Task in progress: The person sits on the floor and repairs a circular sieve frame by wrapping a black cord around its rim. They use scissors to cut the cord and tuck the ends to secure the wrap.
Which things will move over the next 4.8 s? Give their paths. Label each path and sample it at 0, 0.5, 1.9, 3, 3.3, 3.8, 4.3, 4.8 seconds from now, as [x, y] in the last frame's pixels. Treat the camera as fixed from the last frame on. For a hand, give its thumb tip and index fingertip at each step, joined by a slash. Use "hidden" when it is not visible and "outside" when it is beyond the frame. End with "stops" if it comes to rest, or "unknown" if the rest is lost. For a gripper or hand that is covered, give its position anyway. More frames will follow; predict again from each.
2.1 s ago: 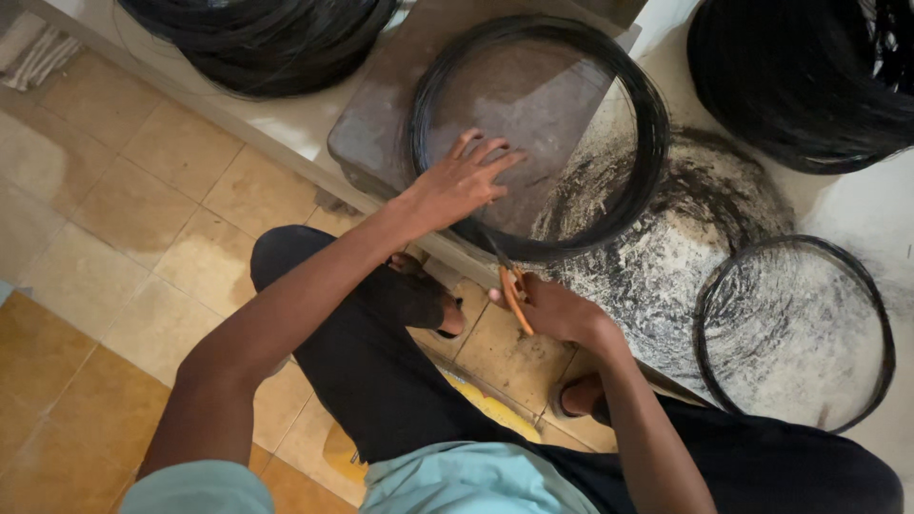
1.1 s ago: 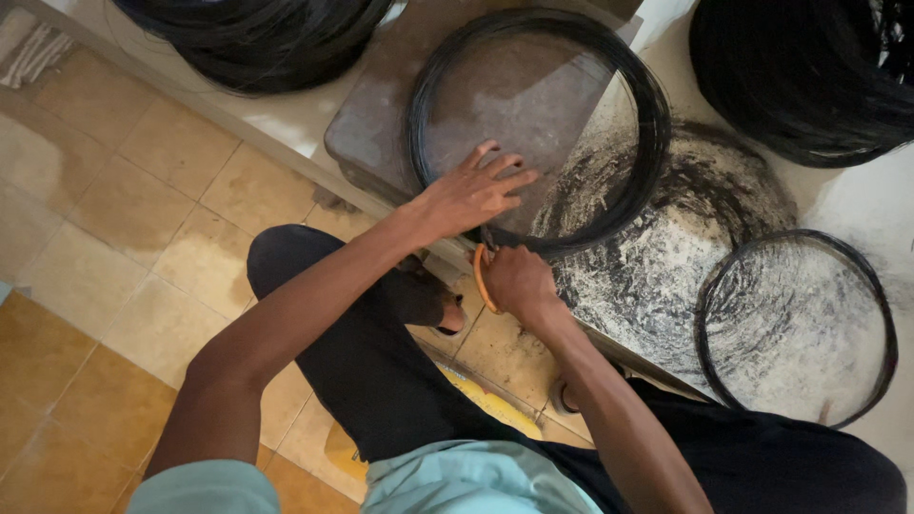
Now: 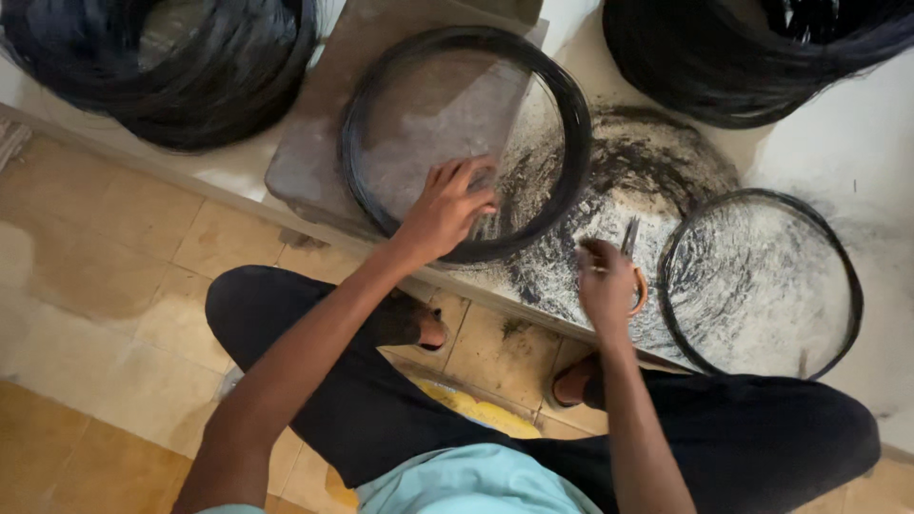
black wire coil: [466, 143] [461, 144] [484, 149] [483, 149] [481, 151] [481, 150] [467, 140] [457, 139]
left hand: [493, 206]/[494, 202] [471, 238]/[465, 198] [476, 270]/[483, 232] [467, 271]/[477, 243] [471, 275]/[471, 248] [473, 214]/[466, 212] [452, 203]/[453, 195] [447, 209]/[448, 200]
right hand: [577, 251]/[586, 243] [476, 242]/[472, 233] [485, 235]/[491, 241] [484, 285]/[475, 276] [494, 294]/[483, 285] [495, 278]/[493, 264] [450, 252]/[443, 246] [445, 229]/[443, 224]

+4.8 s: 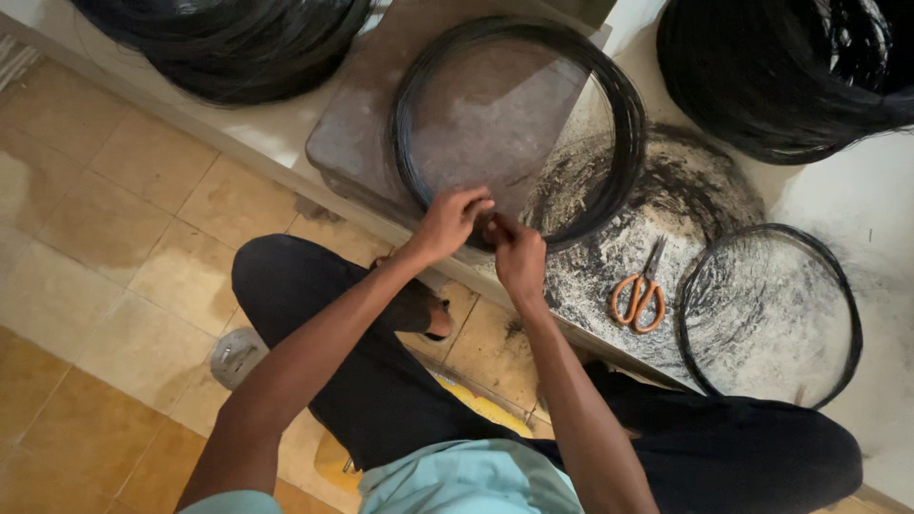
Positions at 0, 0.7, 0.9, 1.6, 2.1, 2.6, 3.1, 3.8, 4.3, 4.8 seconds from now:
left hand: [495, 204]/[495, 195] [507, 215]/[502, 215] [504, 208]/[503, 211] [495, 212]/[491, 213] [490, 214]/[486, 213] [500, 253]/[512, 233] [508, 223]/[500, 223] [499, 222]/[512, 214] [506, 219]/[505, 214] [500, 215]/[494, 219]
right hand: [489, 224]/[487, 218] [481, 230]/[484, 220] [489, 219]/[489, 212] [508, 234]/[491, 235] [522, 243]/[507, 251] [492, 203]/[489, 202] [476, 249]/[481, 242] [489, 233]/[496, 229] [484, 239]/[491, 234] [486, 240]/[491, 239]

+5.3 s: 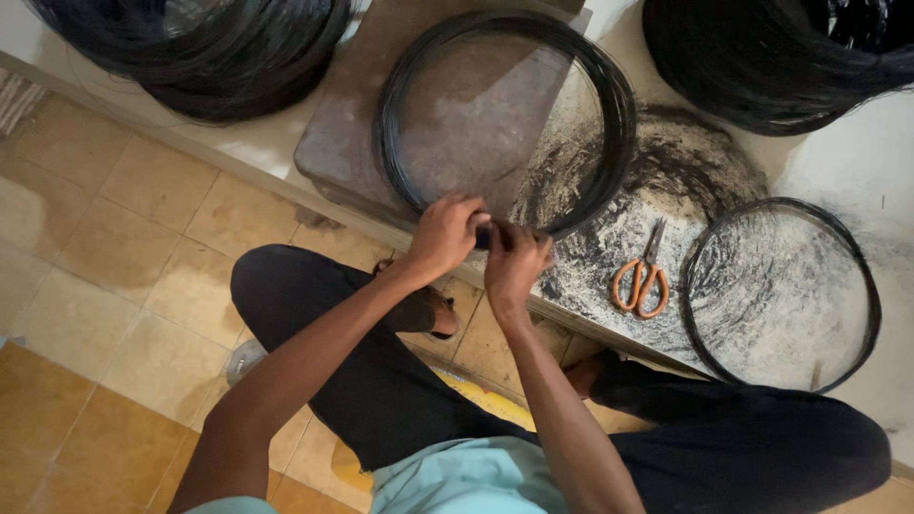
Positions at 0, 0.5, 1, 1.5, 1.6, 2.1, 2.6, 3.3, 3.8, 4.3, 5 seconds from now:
left hand: [489, 215]/[484, 217] [489, 206]/[484, 205] [490, 205]/[483, 205] [490, 210]/[482, 215] [489, 210]/[482, 215] [490, 206]/[484, 205] [490, 212]/[486, 211] [490, 205]/[485, 209] [488, 202]/[481, 208] [487, 215]/[482, 216] [498, 235]/[505, 204]
right hand: [486, 224]/[493, 226] [462, 228]/[472, 226] [483, 225]/[486, 223] [486, 226]/[490, 222] [476, 226]/[480, 218] [473, 224]/[477, 221] [482, 225]/[486, 215] [486, 223]/[486, 219] [476, 223]/[474, 217] [504, 205]/[518, 182] [644, 59]/[640, 44]

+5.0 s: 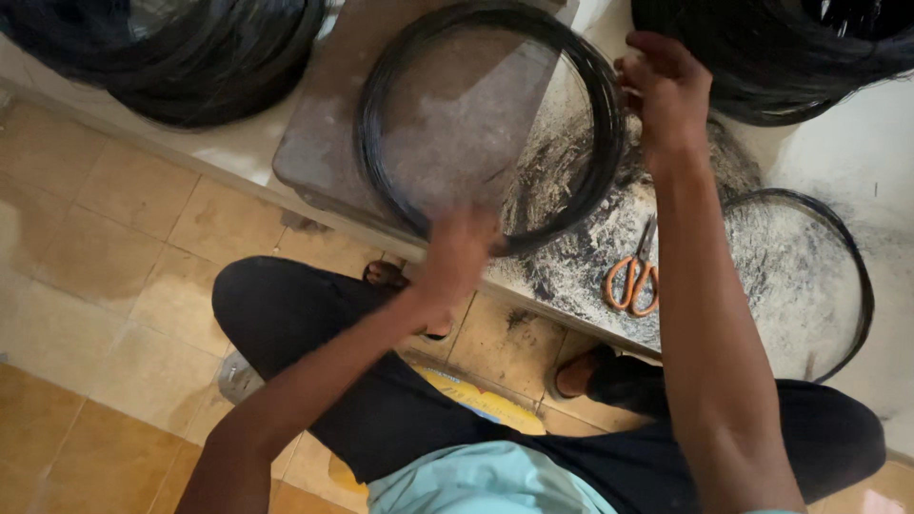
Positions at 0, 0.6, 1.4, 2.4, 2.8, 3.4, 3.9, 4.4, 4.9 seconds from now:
black wire coil: [490, 127] [476, 132] [424, 140] [468, 108] [470, 110] [465, 114] [420, 106] stops
left hand: [486, 241]/[492, 209] [459, 266]/[480, 246] [527, 233]/[530, 197] [498, 244]/[495, 201] [503, 239]/[505, 205] [532, 219]/[535, 195] [459, 235]/[450, 197] [475, 207]/[469, 190] [483, 206]/[474, 186]
right hand: [630, 56]/[625, 40] [627, 102]/[625, 82] [546, 137]/[551, 131] [544, 229]/[533, 237] [528, 259]/[580, 223] [643, 217]/[637, 204] [524, 251]/[516, 244] [529, 261]/[525, 256] [532, 262]/[525, 258]

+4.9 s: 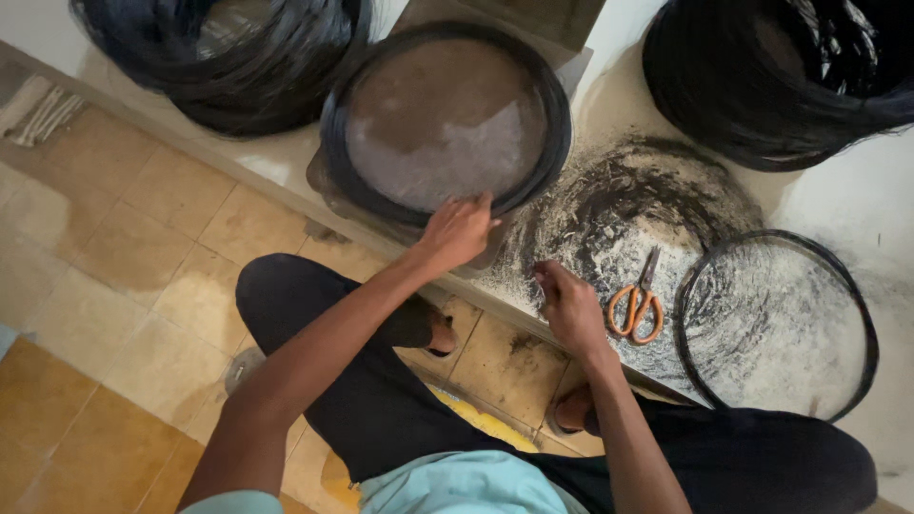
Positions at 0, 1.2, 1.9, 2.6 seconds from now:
black wire coil: [444, 127] [452, 148] [456, 158] [454, 158]
left hand: [494, 220]/[487, 203] [507, 243]/[507, 229] [504, 251]/[500, 263] [507, 246]/[510, 245]
right hand: [536, 276]/[529, 272] [555, 223]/[569, 208] [507, 218]/[518, 217] [535, 225]/[530, 220]

